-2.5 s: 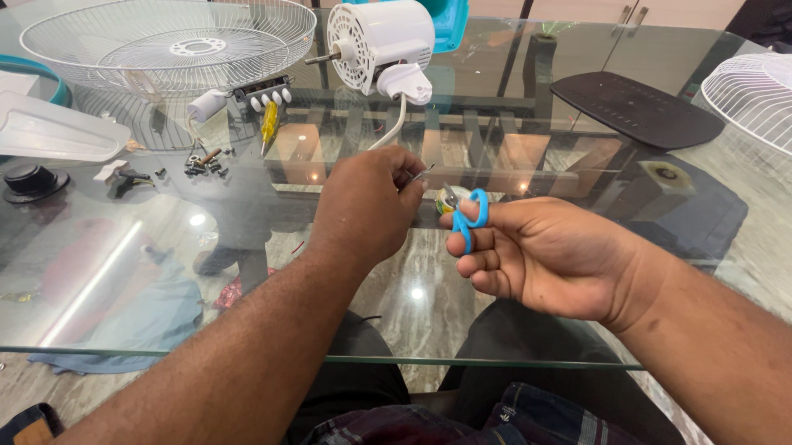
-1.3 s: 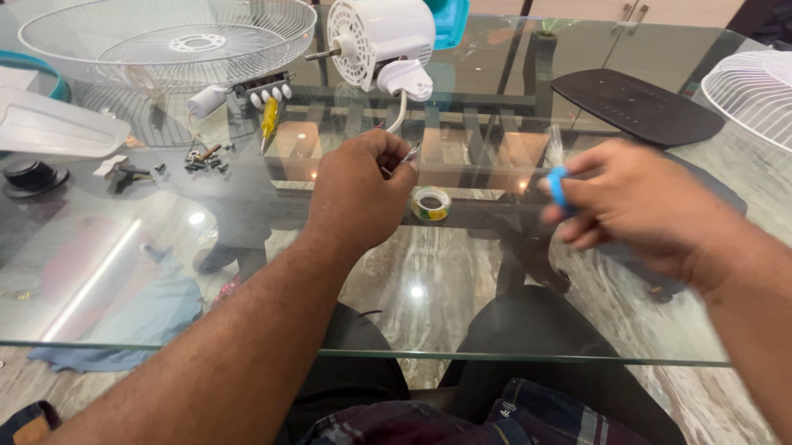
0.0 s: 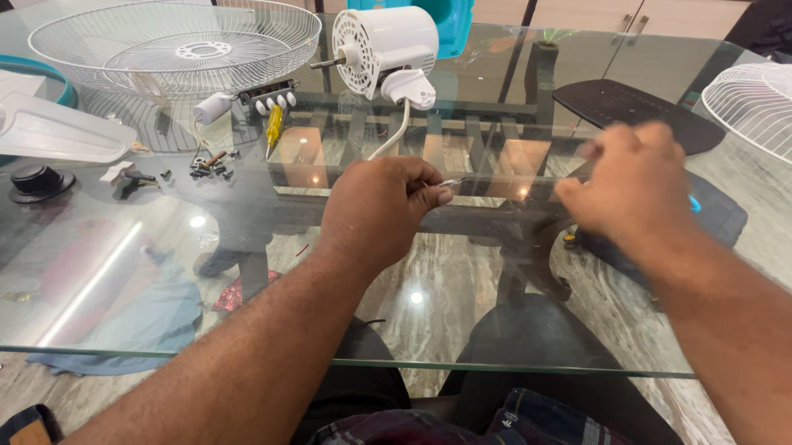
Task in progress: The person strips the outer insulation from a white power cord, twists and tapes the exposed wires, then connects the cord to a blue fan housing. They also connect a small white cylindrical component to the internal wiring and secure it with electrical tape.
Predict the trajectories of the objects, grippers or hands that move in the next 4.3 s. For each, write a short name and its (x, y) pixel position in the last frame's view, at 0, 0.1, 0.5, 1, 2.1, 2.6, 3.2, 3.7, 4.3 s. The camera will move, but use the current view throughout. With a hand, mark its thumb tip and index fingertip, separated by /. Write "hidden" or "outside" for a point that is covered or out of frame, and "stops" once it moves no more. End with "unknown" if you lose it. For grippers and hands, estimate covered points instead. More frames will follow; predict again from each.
white power cord: (387, 143) (389, 147) (390, 145) (384, 151) (386, 147) (386, 144) (384, 141) (372, 139) (366, 180)
left hand: (448, 191)/(435, 187) (449, 188)/(439, 187) (441, 184)/(433, 203) (446, 197)/(440, 200) (442, 193)/(434, 194) (443, 206)/(432, 204) (388, 211)/(379, 206) (372, 223)/(368, 210) (326, 126)/(315, 114)
right hand: (560, 185)/(596, 151) (525, 187)/(535, 141) (464, 203)/(454, 162) (463, 188)/(462, 191) (461, 192)/(460, 199) (466, 188)/(466, 207) (465, 202)/(462, 212) (456, 214)/(460, 216) (577, 157)/(585, 143)

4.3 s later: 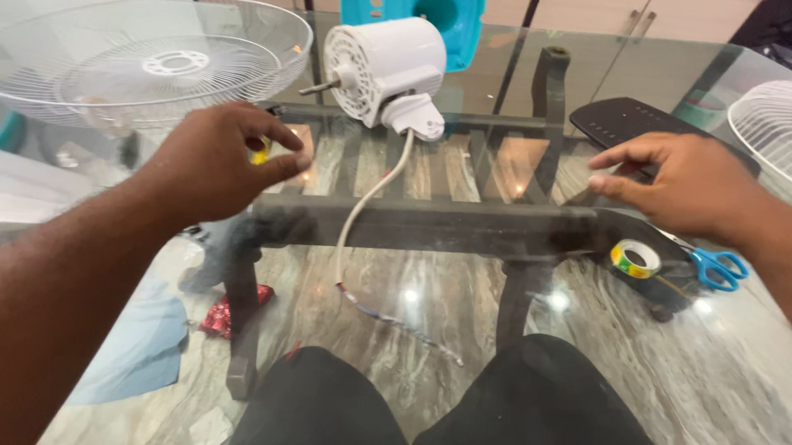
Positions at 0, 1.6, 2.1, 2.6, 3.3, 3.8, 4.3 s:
white fan motor: (385, 68) (383, 109) (355, 63) (378, 42) stops
white power cord: (343, 241) (343, 241) (343, 241) (343, 241) (343, 241) (343, 241) (499, 212)
blue fan base housing: (443, 21) hidden (580, 72) (682, 41) (496, 155) (635, 87) (700, 52)
left hand: (305, 167)/(292, 149) (361, 136)/(337, 94) (357, 141)/(341, 105) (413, 133)/(356, 69) (292, 98)/(300, 121) (411, 83)/(363, 88) (502, 235)/(496, 207)
right hand: (596, 187)/(603, 168) (542, 131)/(549, 122) (652, 72)/(658, 54) (639, 109)/(643, 96) (672, 98)/(538, 123) (615, 185)/(619, 143) (643, 156)/(654, 130)

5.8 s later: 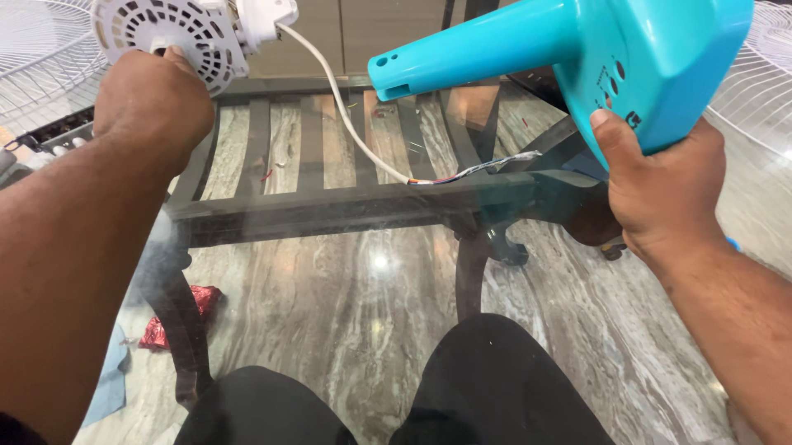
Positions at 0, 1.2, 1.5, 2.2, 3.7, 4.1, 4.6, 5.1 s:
white fan motor: (179, 31) (210, 35) stops
white power cord: (386, 168) (336, 110) (316, 119) (307, 107) (304, 82) (269, 95) (261, 116) (321, 107)
blue fan base housing: (606, 56) (634, 47) (615, 56) (608, 51) (612, 38) (595, 30) (582, 40) (594, 51)
left hand: (185, 50)/(170, 97) (349, 147)/(350, 148) (305, 140)/(311, 150) (292, 118)/(303, 136) (339, 44)/(331, 58) (325, 23)/(324, 48) (322, 39)/(313, 53) (313, 24)/(337, 50)
right hand: (601, 121)/(617, 105) (645, 116)/(670, 78) (654, 125)/(682, 77) (678, 89)/(664, 68) (702, 46)/(686, 15) (697, 12)/(677, 14) (682, 25)/(666, 12) (674, 63)/(657, 33)

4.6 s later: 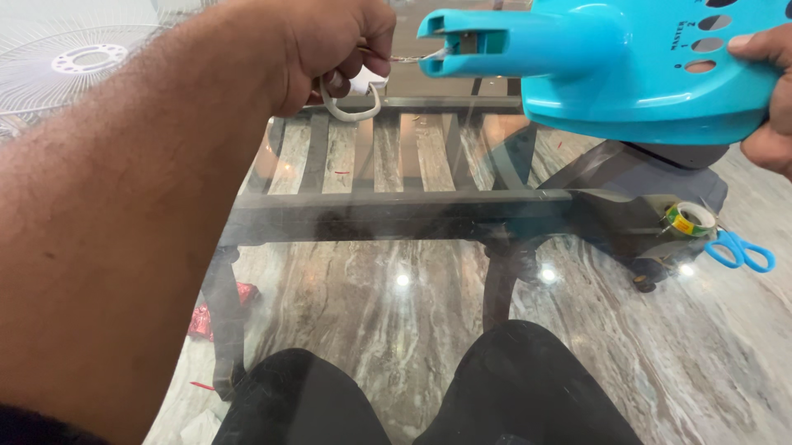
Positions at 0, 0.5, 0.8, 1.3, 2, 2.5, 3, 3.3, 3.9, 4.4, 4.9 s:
white fan motor: (353, 82) (353, 82) (353, 82) (353, 82) (353, 82) (353, 82) (353, 82) (353, 82) (299, 61) (303, 74) (303, 87)
white power cord: (340, 112) (391, 107) (426, 158) (481, 92) (476, 90) (475, 108) (442, 101) (384, 68) stops
blue fan base housing: (625, 59) (638, 70) (656, 78) (725, 66) (738, 93) (724, 103) (717, 105) (639, 84) (582, 66) (586, 81) (578, 93)
left hand: (387, 49)/(378, 62) (380, 36)/(396, 60) (403, 165)/(418, 141) (456, 110)/(450, 102) (421, 112)/(422, 112) (437, 114)/(439, 116) (395, 108)/(395, 94) (339, 81)/(333, 53) (270, 90)/(241, 60) (275, 93)/(248, 84) (263, 100)/(251, 87)
right hand: (728, 47)/(712, 35) (720, 83)/(703, 54) (736, 118)/(732, 76) (766, 136)/(786, 89) (753, 156)/outside (752, 166)/(783, 122) (734, 151)/(762, 111) (631, 140)/(662, 108) (562, 80)/(600, 56) (563, 98)/(604, 61) (543, 147)/(571, 110)

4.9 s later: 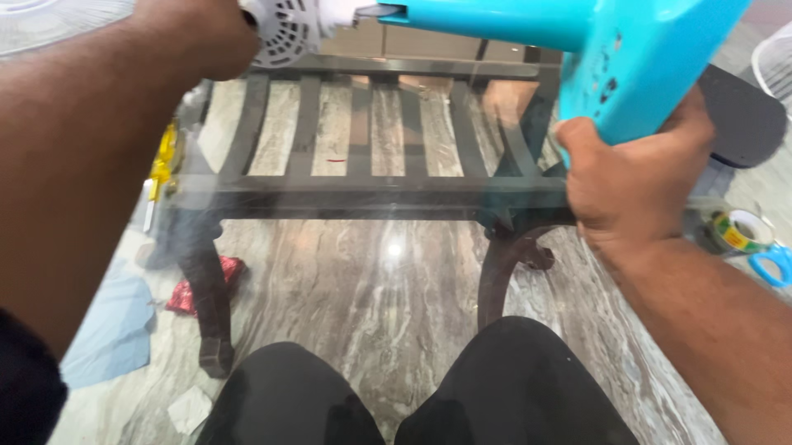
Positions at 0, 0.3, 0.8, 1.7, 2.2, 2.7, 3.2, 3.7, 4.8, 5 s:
white fan motor: (285, 27) (254, 17) (320, 5) hidden hidden hidden hidden hidden hidden hidden
white power cord: (374, 11) (374, 11) (374, 11) (487, 30) (478, 44) (449, 70) (448, 77) (450, 81) (438, 84) (437, 86)
blue fan base housing: (619, 49) (519, 66) (487, 67) outside (396, 32) stops
left hand: (240, 43)/(224, 25) (262, 60)/(243, 33) unknown
right hand: (569, 115)/(608, 70) (449, 143)/(515, 67) (559, 95)/(558, 76) (497, 118)/(478, 154) (509, 113)/(476, 146) (471, 163)/(466, 161) (494, 161)/(487, 144) (473, 179)/(479, 165) (471, 171)/(475, 169) (480, 169)/(484, 178)

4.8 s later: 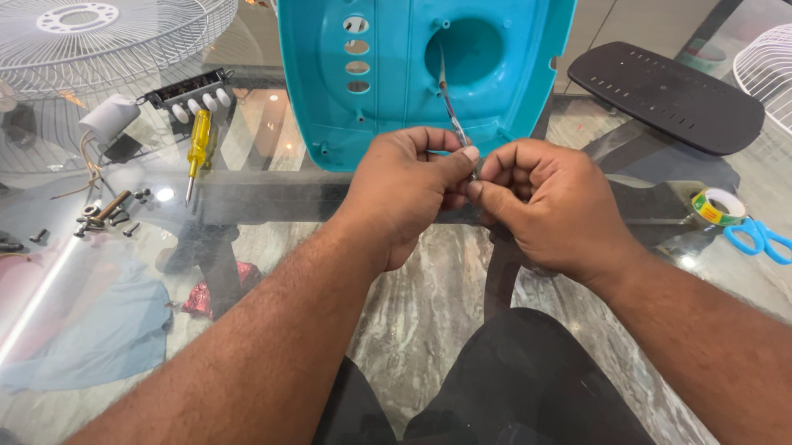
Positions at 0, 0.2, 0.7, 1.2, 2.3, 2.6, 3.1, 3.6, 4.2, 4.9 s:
left hand: (473, 148)/(467, 153) (475, 150)/(468, 160) (471, 145)/(468, 162) (457, 139)/(460, 155) (466, 143)/(466, 160) (467, 144)/(467, 164) (459, 139)/(467, 159) (466, 136)/(468, 139) (467, 149)/(462, 127) (475, 154)/(467, 149)
right hand: (476, 187)/(479, 185) (483, 186)/(487, 193) (484, 186)/(490, 191) (477, 224)/(491, 221) (472, 208)/(503, 232) (470, 221)/(507, 243) (474, 217)/(501, 238) (472, 214)/(494, 234) (478, 202)/(490, 225) (481, 217)/(511, 240)

